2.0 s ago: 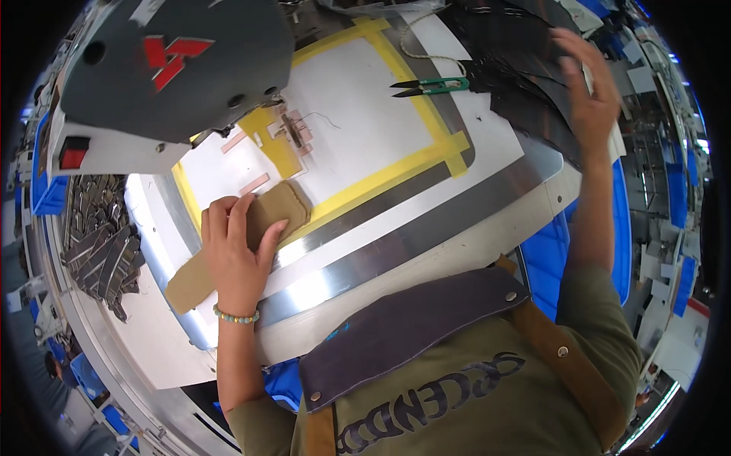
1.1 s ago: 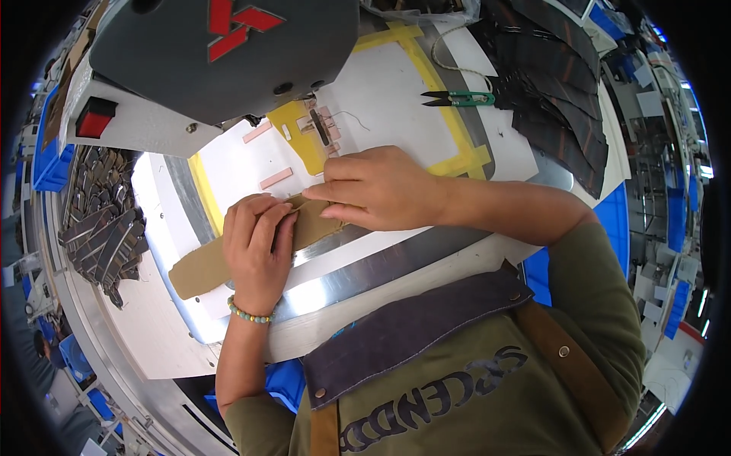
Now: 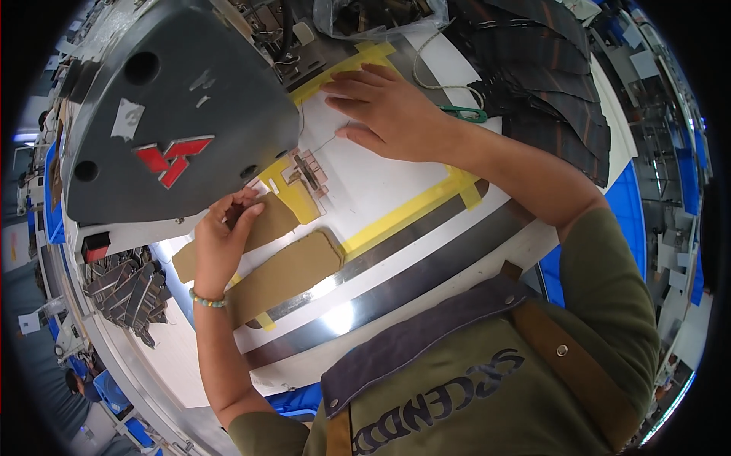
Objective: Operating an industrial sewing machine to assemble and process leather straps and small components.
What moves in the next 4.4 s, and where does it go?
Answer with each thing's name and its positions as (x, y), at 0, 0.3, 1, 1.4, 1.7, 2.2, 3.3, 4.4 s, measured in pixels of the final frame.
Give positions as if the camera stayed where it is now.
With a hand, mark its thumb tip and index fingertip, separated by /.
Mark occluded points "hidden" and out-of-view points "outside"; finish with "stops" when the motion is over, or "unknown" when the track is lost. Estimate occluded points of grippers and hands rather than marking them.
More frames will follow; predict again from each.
tan backing strip: (238, 236) (242, 226) (242, 224) (240, 221) (228, 230) (193, 274) stops
plaid strap with light stripe: hidden hidden hidden hidden hidden (126, 284) (323, 336) (247, 218)
left hand: (254, 208)/(251, 199) (249, 198)/(248, 192) (251, 195)/(248, 194) (233, 210)/(225, 201) (284, 254)/(263, 213) (153, 281)/(136, 265) (339, 324)/(327, 320) (235, 200)/(231, 200)
right hand: (344, 134)/(329, 103) (337, 161)/(328, 149) (342, 185)/(320, 176) (346, 203)/(317, 188) (350, 199)/(321, 184) (364, 190)/(332, 175) (392, 328)/(374, 308) (349, 203)/(325, 188)

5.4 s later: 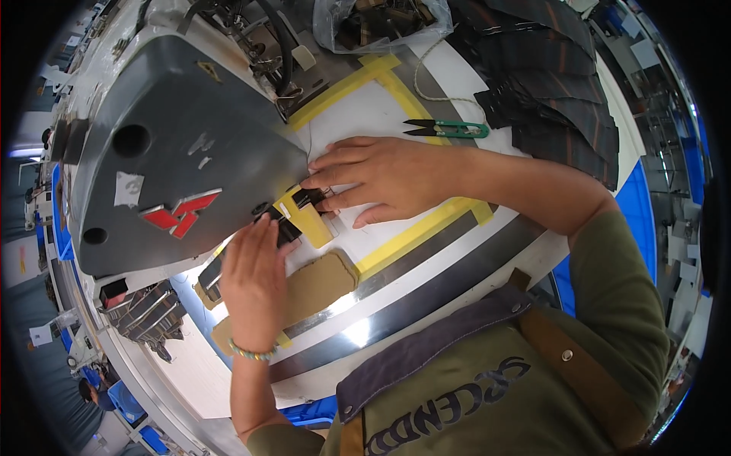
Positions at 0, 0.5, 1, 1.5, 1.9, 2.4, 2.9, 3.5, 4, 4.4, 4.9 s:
left hand: (283, 246)/(270, 222) (309, 261)/(286, 225) (309, 261)/(287, 225) (312, 262)/(281, 222) (312, 261)/(284, 220) (315, 262)/(286, 220) (316, 263)/(283, 222) (307, 268)/(282, 228) unknown
right hand: (360, 225)/(328, 208) (362, 220)/(329, 202) (362, 225)/(328, 205) (364, 224)/(328, 202) (364, 224)/(327, 198) (362, 226)/(329, 203) (364, 229)/(337, 207) (359, 214)/(332, 193) (361, 203)/(336, 186) (363, 216)/(334, 201) (362, 217)/(332, 202)

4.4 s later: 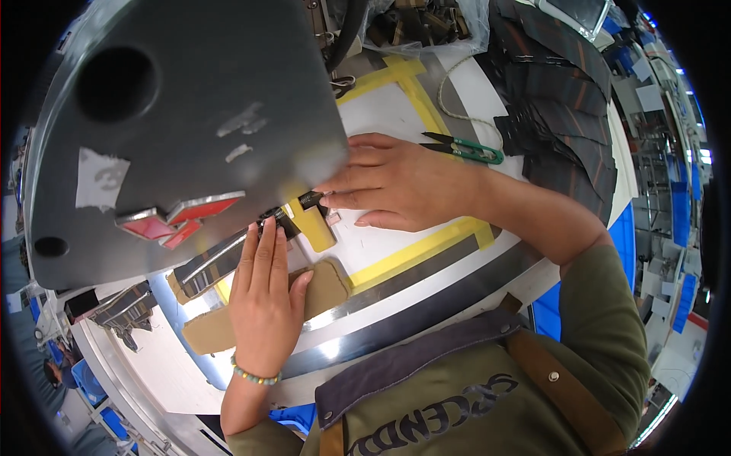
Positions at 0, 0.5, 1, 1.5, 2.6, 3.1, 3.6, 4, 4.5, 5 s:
small dark fabric loop: hidden hidden hidden hidden (380, 129) (315, 246) (308, 235) (312, 249) (334, 264) (308, 185)
clear plastic bag of fabric loops: (420, 24) (420, 24) (420, 24) (420, 24) (420, 24) (420, 24) (414, 12) (435, 35) (441, 42) (441, 42)
left hand: (307, 274)/(277, 230) (307, 271)/(278, 226) (302, 269)/(276, 223) (300, 268)/(279, 223) (309, 277)/(296, 235) (311, 251)/(310, 231) (302, 246)/(298, 219) (303, 255)/(303, 235) (320, 256)/(320, 232) (306, 250)/(294, 215)
right hand: (361, 224)/(332, 204) (359, 225)/(330, 205) (357, 222)/(329, 203) (361, 236)/(328, 213) (402, 137)/(397, 120) (404, 120)/(367, 102) outside (505, 32)/(497, 16) (373, 263)/(351, 259) (333, 198)/(318, 189)

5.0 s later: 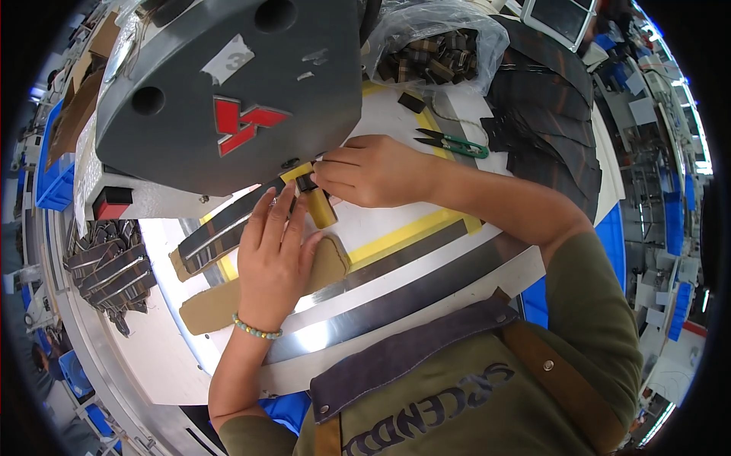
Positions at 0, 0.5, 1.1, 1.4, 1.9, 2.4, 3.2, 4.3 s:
small dark fabric loop: (313, 173) (316, 172) (318, 179) (317, 177) (318, 179) (318, 179) hidden (282, 241)
left hand: (307, 233)/(299, 197) (318, 240)/(310, 188) (313, 234)/(306, 188) (309, 236)/(302, 190) (306, 237)/(304, 189) (302, 229)/(299, 192) (266, 241)/(276, 237) (276, 245)/(278, 235)
right hand: (335, 188)/(322, 178) (340, 188)/(328, 178) (350, 212)/(327, 187) (347, 212)/(325, 185) (341, 189)/(324, 158) (350, 184)/(333, 171) (349, 201)/(326, 187) (361, 204)/(342, 192)

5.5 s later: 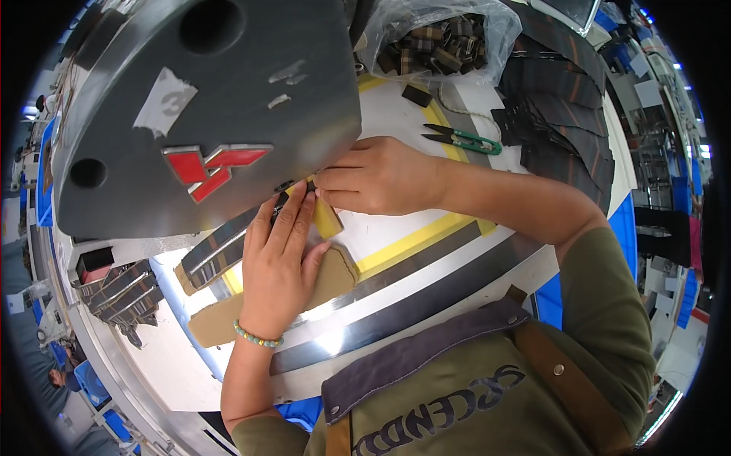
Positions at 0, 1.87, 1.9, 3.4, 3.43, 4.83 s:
small dark fabric loop: (313, 186) (320, 171) (320, 171) (320, 171) (320, 171) (330, 181)
left hand: (320, 242)/(309, 193) (296, 218)/(299, 174) (296, 218)/(298, 174) unknown
right hand: (340, 200)/(337, 194) (342, 166)/(324, 132) (342, 166)/(324, 131) (439, 143)/(423, 120) (438, 145)/(423, 122) (372, 192)/(351, 182)

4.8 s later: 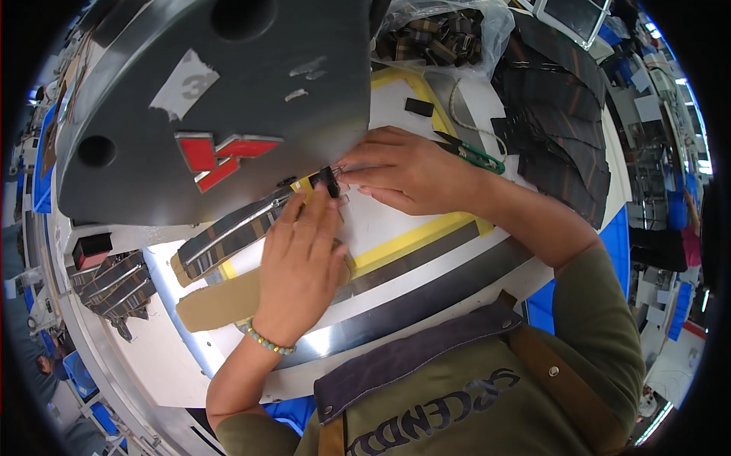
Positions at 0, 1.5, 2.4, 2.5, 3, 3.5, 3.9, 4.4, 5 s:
dark strap with orange stripes: hidden hidden hidden hidden (550, 134) (433, 176) (407, 211) (401, 149) (387, 138)
left hand: (331, 247)/(325, 198) (285, 242)/(277, 202) unknown
right hand: (369, 194)/(349, 183) (357, 195)/(336, 180) (573, 113)/(567, 91) (553, 120)/(548, 101) (555, 123)/(547, 110) (416, 225)/(393, 206) (379, 218)/(367, 203) (342, 149)/(357, 144) (392, 122)/(388, 98)

